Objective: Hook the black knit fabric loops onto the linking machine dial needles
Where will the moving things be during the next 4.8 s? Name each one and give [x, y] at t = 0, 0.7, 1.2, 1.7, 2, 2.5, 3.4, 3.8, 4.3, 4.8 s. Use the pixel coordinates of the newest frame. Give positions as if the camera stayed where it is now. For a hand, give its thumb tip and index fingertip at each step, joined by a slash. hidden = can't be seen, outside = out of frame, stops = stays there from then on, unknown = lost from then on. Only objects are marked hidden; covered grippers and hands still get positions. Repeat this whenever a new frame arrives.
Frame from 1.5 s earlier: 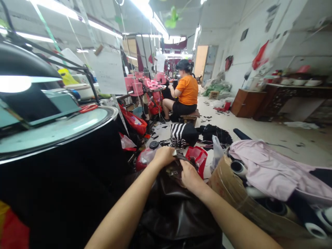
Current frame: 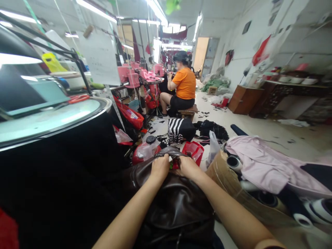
dark brown leather bag: [174, 201] [173, 202] [173, 199] [171, 201] [171, 199] [173, 201] [173, 200] [172, 201] [173, 199] [168, 195]
white-handled thread snips: [170, 159] hidden hidden hidden hidden hidden hidden hidden [171, 169] [148, 155]
right hand: [175, 169]/[175, 160] [174, 170]/[175, 165] [175, 172]/[177, 169] [173, 165]/[176, 162] [174, 172]/[175, 169] [175, 176]/[176, 171] [176, 167]/[179, 167] [182, 168]/[181, 170] [184, 174]/[178, 174] [178, 177]/[172, 179]

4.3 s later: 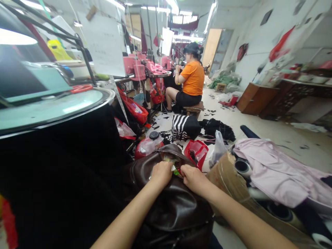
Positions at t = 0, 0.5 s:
red snack packets: [180, 172] [176, 177]
white-handled thread snips: [173, 168] [150, 151]
left hand: [174, 171]/[170, 169] [153, 152]/[152, 155]
right hand: [187, 174]/[181, 174] [181, 177]/[174, 178]

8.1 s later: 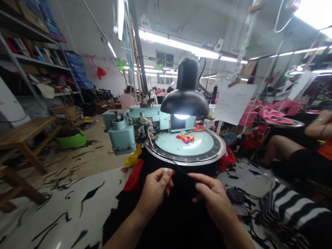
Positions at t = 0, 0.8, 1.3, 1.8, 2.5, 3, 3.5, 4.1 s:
black knit fabric: [176, 207] [179, 201] [179, 202] [182, 203] [188, 207] [183, 194] [177, 188] [182, 187]
white-handled thread snips: [166, 172] [168, 170] [175, 170] [178, 174] [188, 173] [174, 178] [189, 149] [196, 148]
left hand: [172, 170]/[174, 175] [176, 166]/[176, 176] [180, 168]/[182, 178] [185, 172]/[186, 181] [196, 168]/[196, 178] [188, 177]/[182, 178] [198, 161]/[186, 157] [199, 157]/[192, 154]
right hand: [189, 182]/[184, 176] [201, 184]/[201, 187] [201, 170]/[201, 172] [199, 166]/[195, 167] [205, 164]/[202, 166] [202, 178]/[198, 175] [221, 174]/[215, 173] [222, 160]/[221, 160]

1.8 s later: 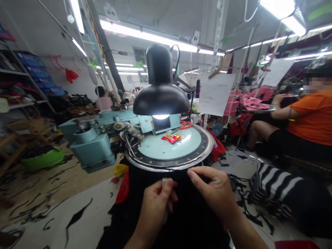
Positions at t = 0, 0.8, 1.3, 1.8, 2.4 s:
black knit fabric: [176, 211] [183, 213] [178, 197] [169, 194] [175, 191]
white-handled thread snips: [165, 183] [177, 180] [159, 192] [175, 152] [183, 149]
left hand: [172, 180]/[176, 188] [184, 173]/[187, 183] [176, 187]/[170, 188] [186, 164]/[173, 161] [187, 158]/[179, 157]
right hand: [187, 170]/[183, 171] [193, 166]/[191, 169] [193, 180]/[190, 176] [212, 172]/[206, 172] [211, 157]/[210, 157]

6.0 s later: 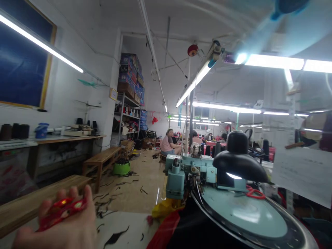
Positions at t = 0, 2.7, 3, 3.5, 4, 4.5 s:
black knit fabric: [200, 232] [200, 232] outside outside outside outside
white-handled thread snips: hidden outside outside [233, 247] [233, 247] [231, 239]

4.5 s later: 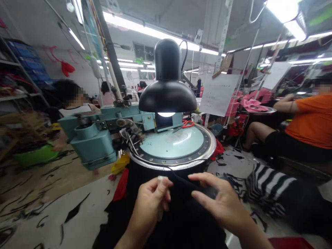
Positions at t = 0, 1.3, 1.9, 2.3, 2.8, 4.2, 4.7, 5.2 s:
black knit fabric: [174, 211] [174, 202] [185, 205] [187, 197] [186, 199] [196, 191] [195, 186] [199, 177]
white-handled thread snips: [161, 181] [161, 157] [184, 151] [184, 149] [185, 149] [194, 146] [198, 143] [199, 143]
left hand: [168, 177]/[172, 187] [177, 167]/[169, 171] [197, 164]/[184, 159] [194, 161]/[186, 159] [198, 162]/[186, 158] [204, 157]/[193, 155] [204, 151]/[196, 150] [206, 149]/[198, 149]
right hand: [196, 192]/[191, 180] [208, 181]/[211, 187] [207, 169]/[203, 166] [228, 176]/[232, 177] [206, 163]/[204, 163] [225, 163]/[219, 164] [215, 150]/[214, 148] [216, 152]/[213, 150]

